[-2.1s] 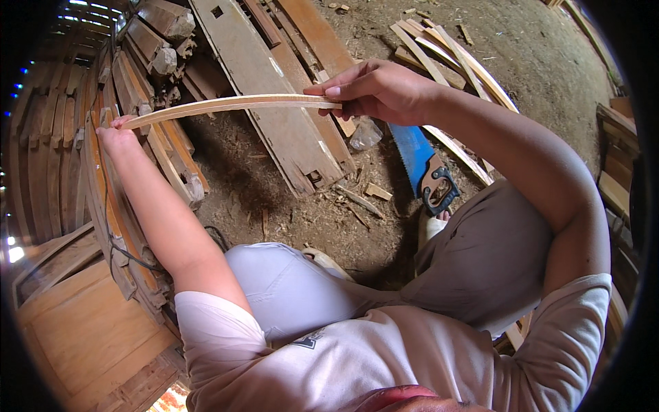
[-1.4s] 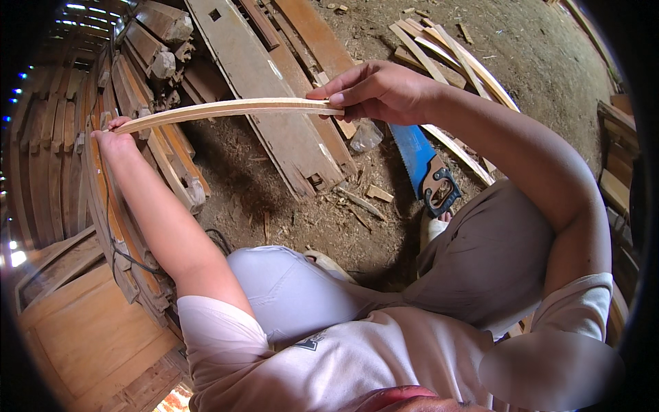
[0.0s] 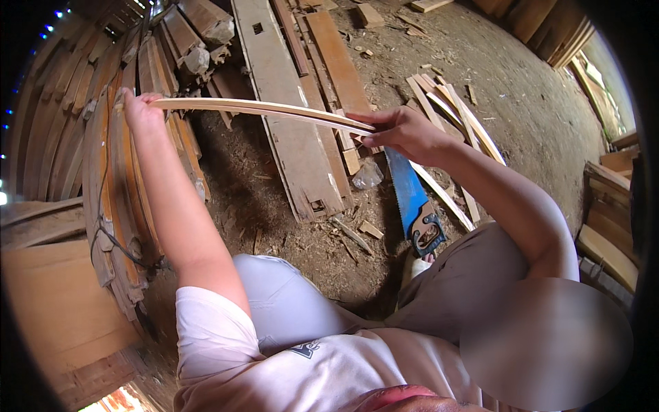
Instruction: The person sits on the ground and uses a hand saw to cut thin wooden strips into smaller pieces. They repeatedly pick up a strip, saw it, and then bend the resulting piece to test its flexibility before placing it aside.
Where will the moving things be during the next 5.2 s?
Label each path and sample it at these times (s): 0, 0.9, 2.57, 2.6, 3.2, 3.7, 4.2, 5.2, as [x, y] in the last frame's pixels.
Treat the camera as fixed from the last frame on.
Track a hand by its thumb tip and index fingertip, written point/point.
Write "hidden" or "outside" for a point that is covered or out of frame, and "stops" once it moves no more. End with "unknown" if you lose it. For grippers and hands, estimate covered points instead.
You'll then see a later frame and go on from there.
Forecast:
blue-bladed hand saw: [411, 198] [411, 198] [411, 198] [411, 198] [411, 198] [411, 198] [411, 198] [419, 176]
thin wooden measuring strip: [263, 110] [251, 106] [252, 122] [250, 123] [254, 126] [254, 113] [202, 112] [279, 152]
thin pale wooden strip: [263, 105] [252, 100] [252, 116] [250, 116] [254, 120] [254, 109] [204, 110] [277, 149]
left hand: [121, 87]/[137, 98] [112, 104]/[124, 111] [132, 133]/[153, 125] [131, 134]/[152, 125] [133, 135]/[153, 126] [138, 103]/[154, 113] [126, 47]/[145, 59] [344, 126]/[335, 119]
right hand: [366, 142]/[349, 122] [349, 124]/[333, 100] [349, 140]/[320, 115] [348, 140]/[320, 116] [346, 142]/[318, 118] [361, 137]/[338, 113] [400, 151]/[377, 126] [442, 227]/[448, 220]

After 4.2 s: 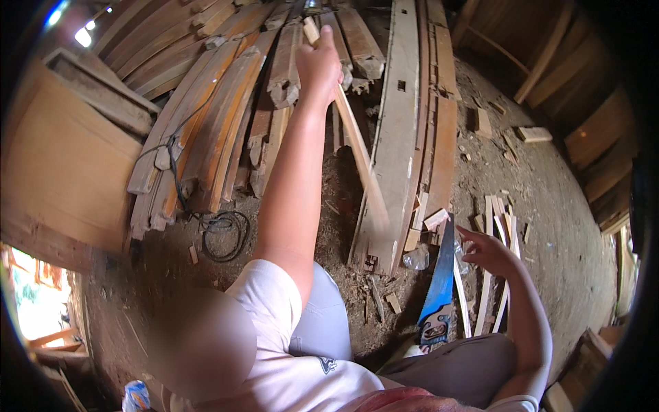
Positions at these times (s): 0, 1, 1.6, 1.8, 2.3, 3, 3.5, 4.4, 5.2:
blue-bladed hand saw: [441, 283] [458, 283] [479, 213] [467, 211] [467, 217] [472, 250] [488, 236] [471, 234] [449, 254]
thin wooden measuring strip: [352, 132] [371, 200] [375, 199] [375, 199] [373, 199] [371, 198] [377, 195] [371, 196] [391, 213]
thin pale wooden strip: [354, 132] [363, 194] [362, 193] [362, 192] [359, 193] [356, 191] [361, 187] [356, 189] [377, 205]
left hand: [328, 28]/[334, 52] [429, 210]/[426, 201] [426, 202]/[421, 195] [426, 203]/[417, 199] [425, 203]/[420, 200] [426, 195]/[419, 193] [424, 199]/[422, 197] [427, 196]/[422, 191] [427, 241]/[426, 228]
right hand: [464, 256]/[459, 227] [455, 332]/[462, 328] [485, 238]/[490, 227] [474, 238]/[479, 227] [474, 248]/[482, 231] [485, 285]/[492, 263] [493, 269]/[502, 253] [485, 271]/[492, 252] [457, 294]/[467, 288]

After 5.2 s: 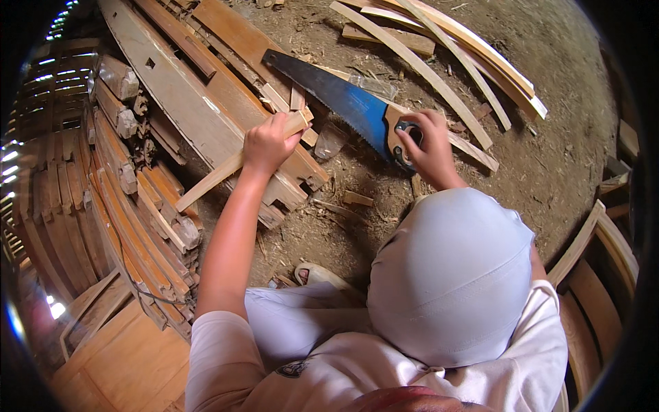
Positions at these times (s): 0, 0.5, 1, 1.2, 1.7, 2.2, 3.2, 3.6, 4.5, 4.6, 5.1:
thin wooden measuring strip: [237, 163] [246, 166] [186, 221] [149, 261] [176, 235] [144, 227] [214, 211] [221, 212] [195, 208] [200, 202] [224, 214]
thin pale wooden strip: [236, 161] [254, 165] [460, 49] [447, 45] [447, 45] hidden hidden hidden hidden hidden hidden
thin pale wooden strip: [420, 68] [420, 68] [420, 68] [420, 68] [403, 49] [216, 21] [226, 195] [231, 198] [213, 184] [218, 178] [230, 201]
left hand: [303, 129]/[285, 124] [323, 147]/[304, 130] unknown
right hand: [398, 135]/[403, 116] [345, 131]/[338, 141] [520, 111]/[513, 110] [502, 120]/[517, 113] [462, 128]/[462, 120] [270, 66]/[278, 67] [212, 227]/[227, 223] [210, 231]/[229, 226] [252, 205]/[258, 199] [253, 201]/[257, 198] [206, 227]/[229, 227]

